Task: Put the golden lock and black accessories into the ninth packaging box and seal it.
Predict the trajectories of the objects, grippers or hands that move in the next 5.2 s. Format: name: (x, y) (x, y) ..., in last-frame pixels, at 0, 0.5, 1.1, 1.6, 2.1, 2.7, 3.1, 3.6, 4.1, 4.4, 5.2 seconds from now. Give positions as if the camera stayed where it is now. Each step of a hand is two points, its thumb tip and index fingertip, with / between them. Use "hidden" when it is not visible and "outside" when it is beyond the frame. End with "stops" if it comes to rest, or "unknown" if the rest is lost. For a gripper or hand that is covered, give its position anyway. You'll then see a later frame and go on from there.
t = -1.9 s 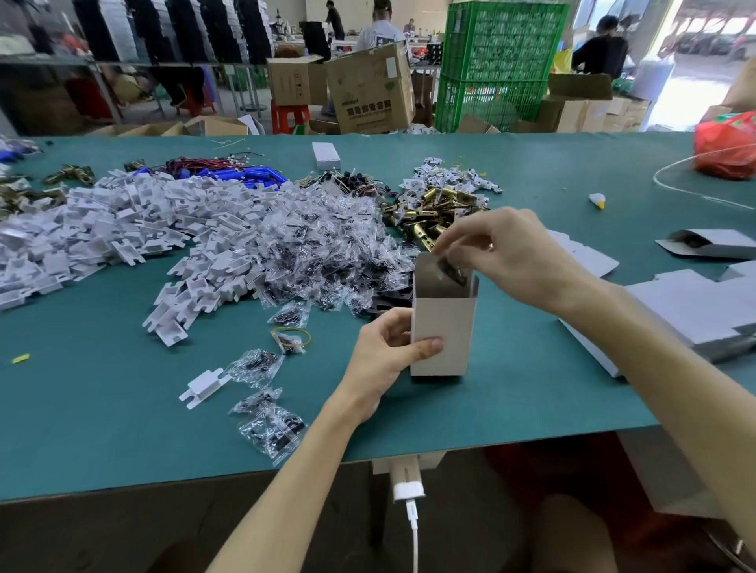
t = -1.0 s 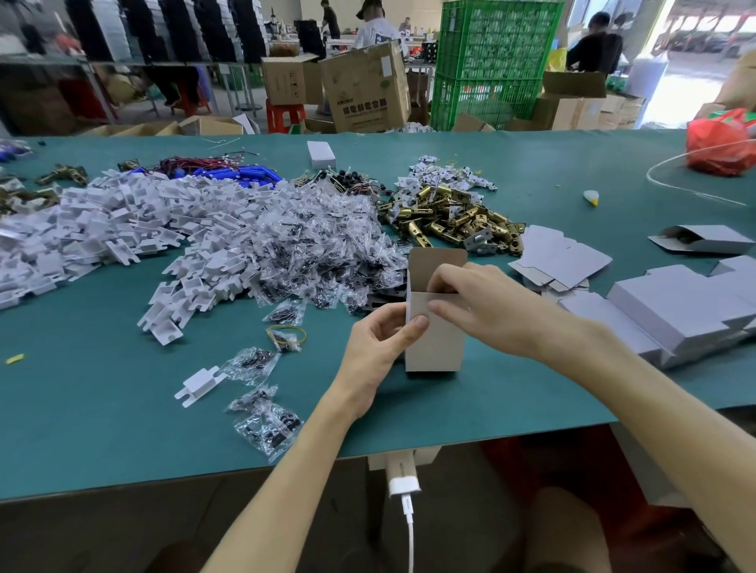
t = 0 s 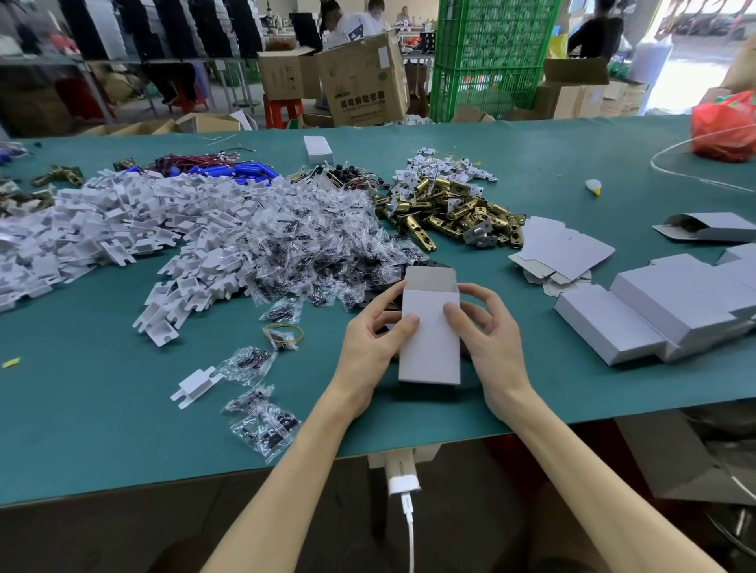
white cardboard packaging box: (430, 333) (429, 351) (430, 360) (432, 377) (430, 379) (442, 380) (441, 379) (441, 381) (447, 369) (455, 367) (451, 362)
left hand: (417, 314)/(406, 281) (408, 311)/(405, 317) (409, 310)/(402, 301) (407, 316)/(407, 319) (407, 323)/(410, 323) (409, 322)/(408, 324) (414, 315)/(407, 323) (412, 317)/(405, 331) (420, 323)/(417, 321) (417, 324)/(424, 317) (413, 322)/(412, 317)
right hand: (448, 302)/(457, 287) (443, 308)/(442, 320) (440, 312)/(456, 309) (429, 321)/(438, 319) (431, 320)/(435, 316) (430, 328)/(431, 311) (427, 329)/(427, 312) (428, 331)/(427, 317) (442, 320)/(444, 317) (451, 318)/(454, 314) (439, 317)/(453, 302)

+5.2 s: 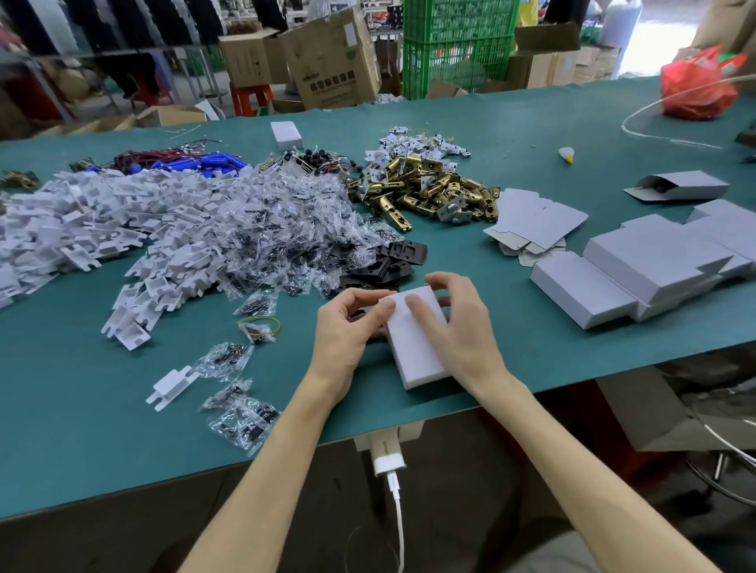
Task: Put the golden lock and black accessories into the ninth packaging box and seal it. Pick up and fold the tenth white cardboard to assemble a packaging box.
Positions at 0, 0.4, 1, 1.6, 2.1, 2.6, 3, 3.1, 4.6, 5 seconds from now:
white cardboard packaging box: (417, 338) (422, 325) (571, 258) (607, 268) (632, 259) (625, 259) stops
white cardboard packaging box: (543, 220) (543, 220) (543, 220) (543, 220) (543, 220) (535, 218) (419, 256) (405, 260) (354, 292) (350, 285)
closed white packaging box: (584, 289) (584, 289) (584, 289) (614, 309) (635, 299) (600, 290) stops
left hand: (388, 303)/(387, 299) (390, 300)/(392, 297) (391, 307)/(398, 307) (390, 309)/(397, 311) (393, 311)/(401, 313) (392, 309)/(400, 314) (366, 286)/(394, 297) (359, 281)/(393, 292) (335, 265)/(367, 270) (328, 263)/(366, 265)
right hand: (413, 296)/(427, 280) (403, 350)/(426, 282) (563, 283)/(573, 265) (525, 289)/(517, 254) (549, 279)/(532, 255) (492, 264)/(503, 250) (432, 303)/(408, 268) (418, 310)/(392, 276) (372, 323)/(386, 286) (371, 332)/(380, 263)

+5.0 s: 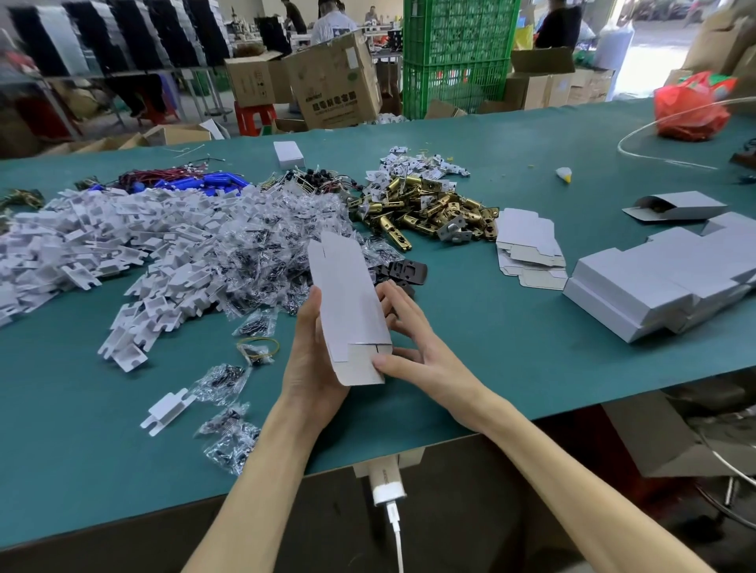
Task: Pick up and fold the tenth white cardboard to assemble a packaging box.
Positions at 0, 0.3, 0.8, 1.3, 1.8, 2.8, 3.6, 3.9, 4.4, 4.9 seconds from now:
white cardboard packaging box: (351, 307) (353, 308) (358, 308) (353, 304) (374, 296) (370, 323) (394, 335) (391, 338) (391, 337) (392, 354)
left hand: (328, 287)/(367, 286) (337, 285)/(376, 283) (348, 287)/(380, 286) (335, 290)/(375, 284) (364, 295)/(389, 290) (373, 309)/(381, 308) (379, 321)/(389, 320) (370, 319)/(384, 322) (382, 316)/(366, 280) (378, 317)/(370, 294)
right hand: (372, 356)/(381, 286) (378, 349)/(396, 278) (387, 344)/(399, 280) (380, 350)/(389, 281) (393, 329)/(398, 284) (404, 341)/(391, 298) (415, 320)/(403, 317) (408, 320)/(413, 296) (413, 311)/(423, 276) (411, 326)/(413, 285)

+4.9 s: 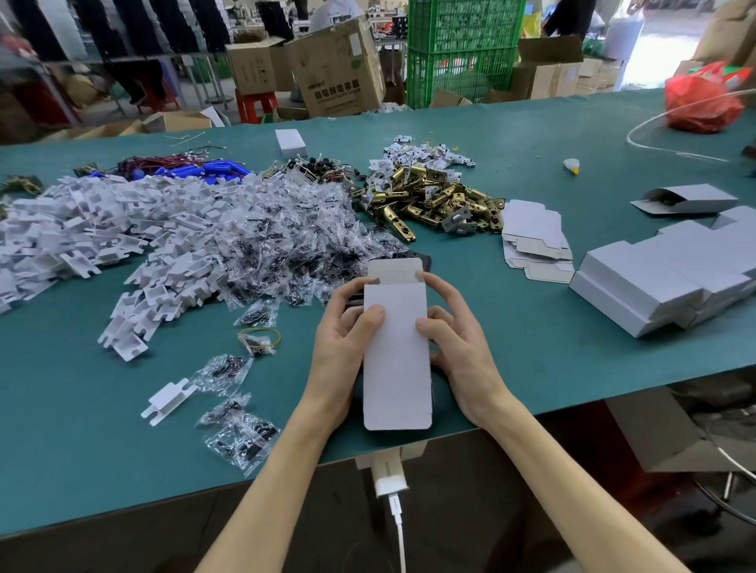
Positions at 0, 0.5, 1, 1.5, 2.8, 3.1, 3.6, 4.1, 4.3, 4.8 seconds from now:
white cardboard packaging box: (396, 346) (396, 381) (418, 396) (416, 401) (424, 384) stops
left hand: (382, 308)/(374, 285) (382, 316)/(389, 314) (376, 305)/(384, 328) (392, 323)/(394, 318) (376, 316)/(372, 326) (381, 319)/(365, 329) (381, 314)/(380, 323) (374, 315)/(391, 312) (374, 312)/(392, 311) (385, 320)/(388, 320)
right hand: (416, 318)/(418, 276) (417, 318)/(415, 326) (409, 324)/(406, 309) (408, 327)/(404, 312) (411, 328)/(403, 317) (413, 329)/(403, 318) (415, 327)/(410, 319) (421, 322)/(416, 315) (422, 321)/(418, 305) (421, 324)/(412, 303)

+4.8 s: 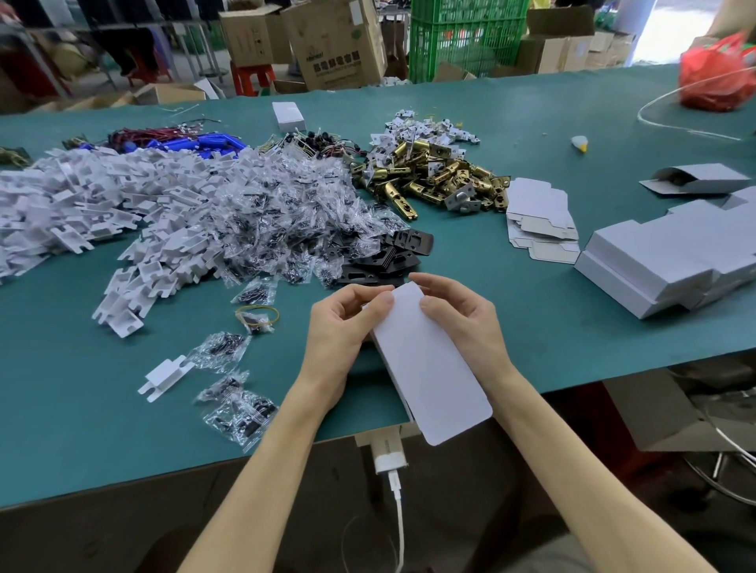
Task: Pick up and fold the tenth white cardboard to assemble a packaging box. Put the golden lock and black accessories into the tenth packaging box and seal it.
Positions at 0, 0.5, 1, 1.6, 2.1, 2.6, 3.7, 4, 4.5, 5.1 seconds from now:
white cardboard packaging box: (428, 360) (422, 364) (408, 377) (427, 372) (434, 348) (418, 259) (382, 280) (384, 279) (389, 280) (393, 279)
left hand: (386, 298)/(389, 298) (399, 306)/(396, 296) (393, 302)/(394, 307) (389, 296)/(406, 298) (377, 316)/(404, 276) (401, 304)/(391, 294) (368, 283)/(371, 287) (372, 283)/(369, 285) (375, 283)/(374, 286) (379, 281)/(377, 283)
right hand: (423, 303)/(414, 281) (421, 304)/(415, 287) (409, 302)/(413, 300) (420, 293)/(422, 295) (436, 287)/(431, 295) (452, 273)/(429, 271) (414, 278)/(407, 276) (428, 228)/(434, 219) (436, 221)/(442, 188) (449, 234)/(479, 203)

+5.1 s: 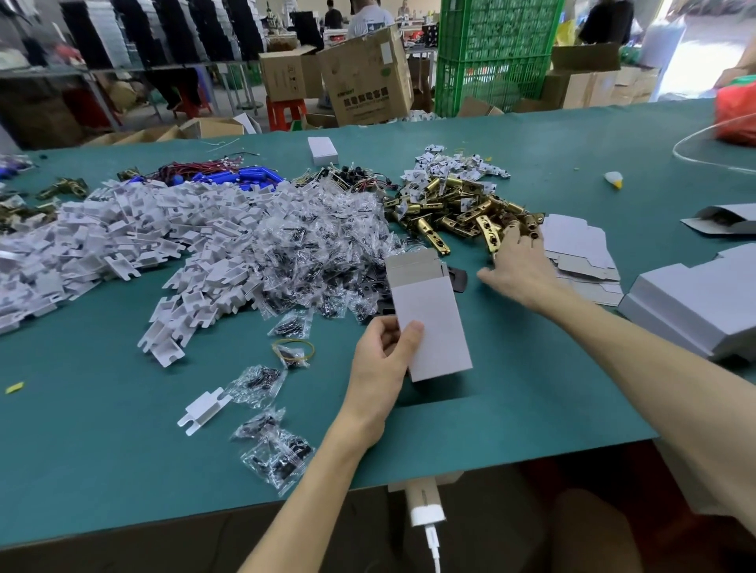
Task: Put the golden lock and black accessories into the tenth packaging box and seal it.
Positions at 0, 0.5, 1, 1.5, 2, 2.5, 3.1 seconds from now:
white cardboard packaging box: (430, 319) (449, 332) (447, 331) (447, 331) (448, 335) (451, 344) (449, 366)
golden lock latch: (491, 235) (483, 264) (496, 251) (452, 253) (446, 267) hidden hidden
left hand: (416, 321)/(413, 322) (436, 337)/(432, 325) (435, 336)/(429, 324) (436, 339)/(429, 326) (440, 344)/(430, 326) (442, 350)/(432, 327) (436, 356)/(428, 339)
right hand: (483, 271)/(513, 241) (473, 281)/(498, 274) (477, 238)/(475, 254) (433, 264)/(456, 250) (424, 286)/(433, 261) (439, 304)/(447, 314) (391, 265)/(388, 263)

